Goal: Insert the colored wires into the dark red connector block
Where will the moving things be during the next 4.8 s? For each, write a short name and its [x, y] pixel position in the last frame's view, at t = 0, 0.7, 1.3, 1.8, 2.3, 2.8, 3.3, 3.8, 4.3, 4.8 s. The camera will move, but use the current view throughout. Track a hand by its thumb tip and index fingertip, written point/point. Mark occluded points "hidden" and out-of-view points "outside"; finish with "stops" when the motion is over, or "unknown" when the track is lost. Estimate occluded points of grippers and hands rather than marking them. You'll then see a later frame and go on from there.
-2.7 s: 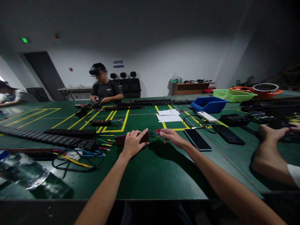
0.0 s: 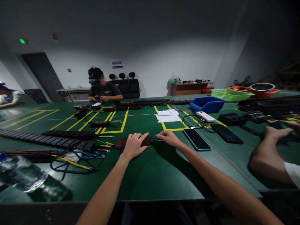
bunch of colored wires: [156, 138] [156, 137] [154, 132] [154, 132] [153, 133] [154, 134] [154, 135] [153, 135] [154, 136] [155, 133]
right hand: [156, 135]/[159, 138] [158, 133]/[157, 135] [158, 129]/[156, 131] [157, 131]/[156, 134] [157, 132]/[155, 135] [156, 132]/[157, 135] [156, 133]/[156, 136] [155, 134]/[155, 136] [155, 134]/[155, 136] [157, 133]/[156, 134]

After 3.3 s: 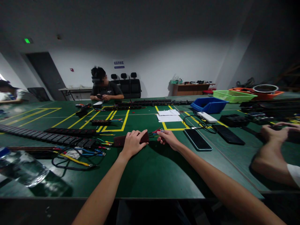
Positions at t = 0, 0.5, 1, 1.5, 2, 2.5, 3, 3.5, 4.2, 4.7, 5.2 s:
bunch of colored wires: [154, 134] [154, 134] [154, 135] [155, 132] [154, 130] [156, 134] [154, 128] stops
right hand: [156, 132]/[156, 135] [156, 133]/[155, 135] [156, 133]/[155, 136] [158, 132]/[157, 133] [158, 131]/[157, 131] [157, 135]/[155, 134] [160, 128]/[162, 131] [161, 127]/[158, 131] [158, 131]/[156, 130] [159, 130]/[158, 129] [160, 126]/[157, 128]

